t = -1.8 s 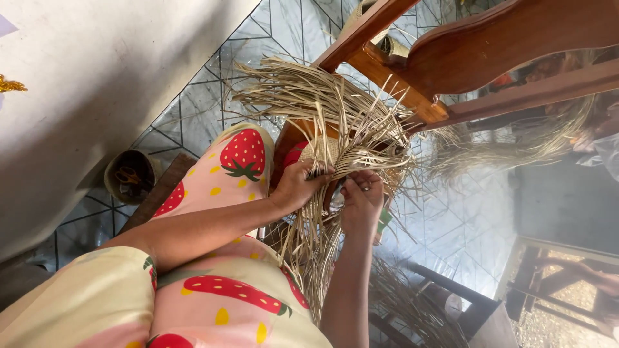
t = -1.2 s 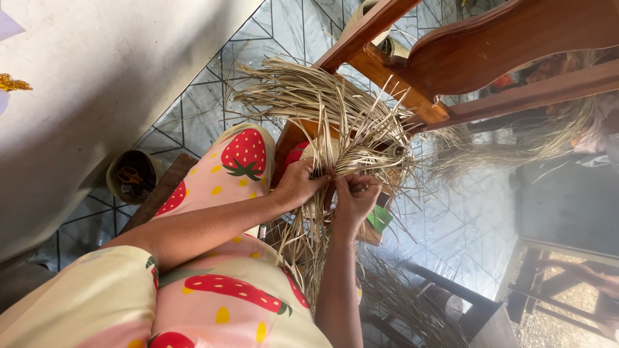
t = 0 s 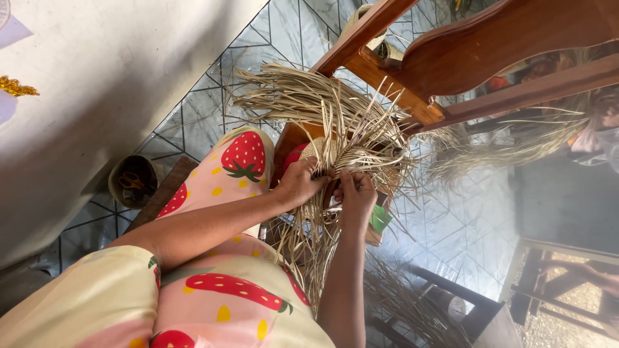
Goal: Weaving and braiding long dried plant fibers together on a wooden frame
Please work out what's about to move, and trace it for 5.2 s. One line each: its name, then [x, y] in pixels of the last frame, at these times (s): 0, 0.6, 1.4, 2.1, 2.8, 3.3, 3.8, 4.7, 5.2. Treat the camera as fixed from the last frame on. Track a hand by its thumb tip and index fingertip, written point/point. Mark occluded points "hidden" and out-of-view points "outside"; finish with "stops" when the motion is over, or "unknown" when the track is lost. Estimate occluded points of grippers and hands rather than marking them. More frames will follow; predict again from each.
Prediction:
left hand: [333, 183]/[326, 179] [331, 175]/[325, 178] [332, 177]/[325, 171] [330, 173]/[317, 174] [333, 165]/[322, 165] [318, 176]/[308, 180] [305, 177]/[299, 178] [319, 181]/[311, 184] [320, 179]/[319, 177]
right hand: [345, 171]/[345, 181] [352, 161]/[352, 158] [334, 180]/[331, 172] [330, 181]/[330, 178] [280, 194]/[271, 198] [272, 200]/[262, 201] [324, 178]/[318, 175] [328, 152]/[332, 154] [344, 152]/[353, 141]

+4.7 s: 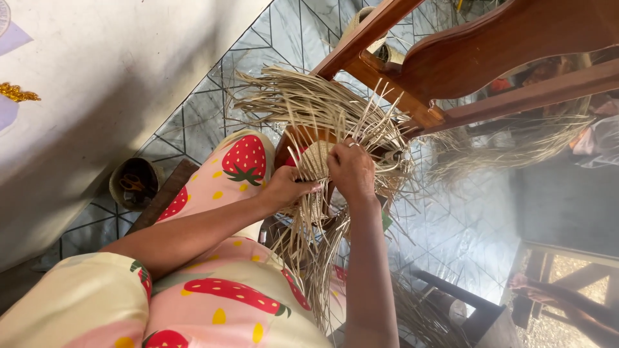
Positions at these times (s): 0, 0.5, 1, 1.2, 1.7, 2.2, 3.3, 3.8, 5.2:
left hand: [321, 188]/[313, 191] [322, 186]/[320, 183] [314, 186]/[315, 181] [314, 186]/[316, 181] [309, 190]/[304, 194] [307, 192]/[305, 197] [302, 190]/[301, 201] [302, 187]/[308, 194] [308, 188]/[307, 190]
right hand: [330, 158]/[334, 161] [345, 159]/[354, 148] [325, 182]/[327, 177] [320, 184]/[321, 180] [316, 188]/[318, 182] [317, 186]/[317, 184] [312, 193]/[311, 188] [308, 201]/[308, 198] [319, 195]/[316, 190]

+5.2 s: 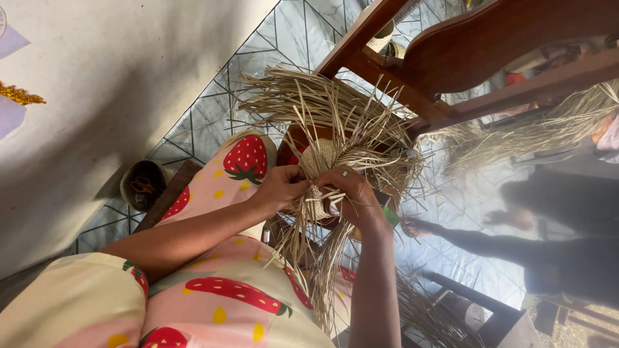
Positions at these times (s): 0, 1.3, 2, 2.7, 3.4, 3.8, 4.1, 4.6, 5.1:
right hand: [318, 191]/[315, 186] [315, 172]/[308, 171] [320, 178]/[319, 176] [314, 174]/[318, 169] [318, 194]/[321, 184] [328, 194]/[327, 183] [324, 188]/[324, 185] [313, 180]/[317, 176] [316, 175]/[319, 177]

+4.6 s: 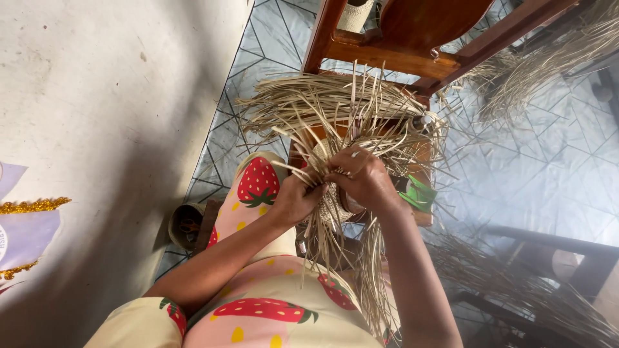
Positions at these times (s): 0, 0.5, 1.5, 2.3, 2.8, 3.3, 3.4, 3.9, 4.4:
right hand: [327, 178]/[330, 173] [330, 171]/[334, 172] [339, 185]/[337, 184] [337, 188]/[331, 185] [328, 171]/[328, 158] [330, 179]/[329, 174] [330, 180]/[331, 174] [333, 173]/[335, 173] [331, 167]/[336, 167]

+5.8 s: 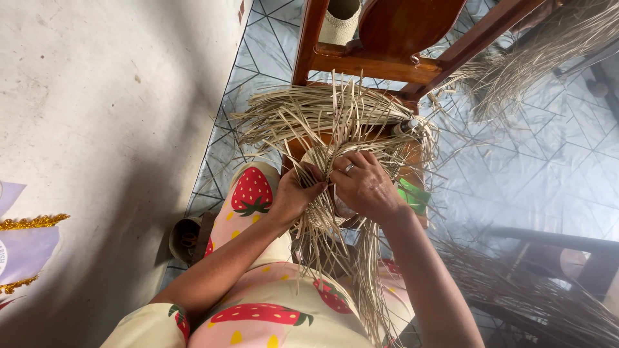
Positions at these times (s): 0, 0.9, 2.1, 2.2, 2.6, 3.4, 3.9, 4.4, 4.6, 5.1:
right hand: [334, 175]/[334, 178] [340, 181]/[346, 180] [327, 176]/[324, 170] [325, 177]/[324, 173] [328, 180]/[323, 178] [284, 211]/[280, 214] [283, 218]/[275, 221] [343, 192]/[344, 186] [367, 188]/[375, 172] [363, 188]/[370, 175]

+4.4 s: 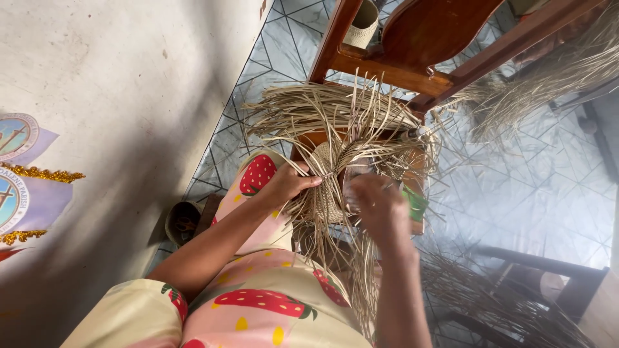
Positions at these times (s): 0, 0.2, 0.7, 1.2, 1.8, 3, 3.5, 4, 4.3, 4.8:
left hand: [328, 183]/[317, 180] [327, 183]/[316, 182] [326, 185]/[321, 183] [323, 184]/[316, 175] [328, 187]/[321, 182] [334, 178]/[331, 181] [339, 180]/[329, 183] [338, 173]/[334, 170] [337, 174]/[332, 173] [335, 176]/[330, 177]
right hand: [353, 192]/[353, 187] [369, 193]/[380, 178] [366, 192]/[375, 180] [349, 187]/[349, 180] [347, 151]/[351, 152] [343, 173]/[342, 167] [343, 162]/[348, 161] [342, 155]/[348, 153] [336, 193]/[344, 169] [343, 194]/[337, 173]

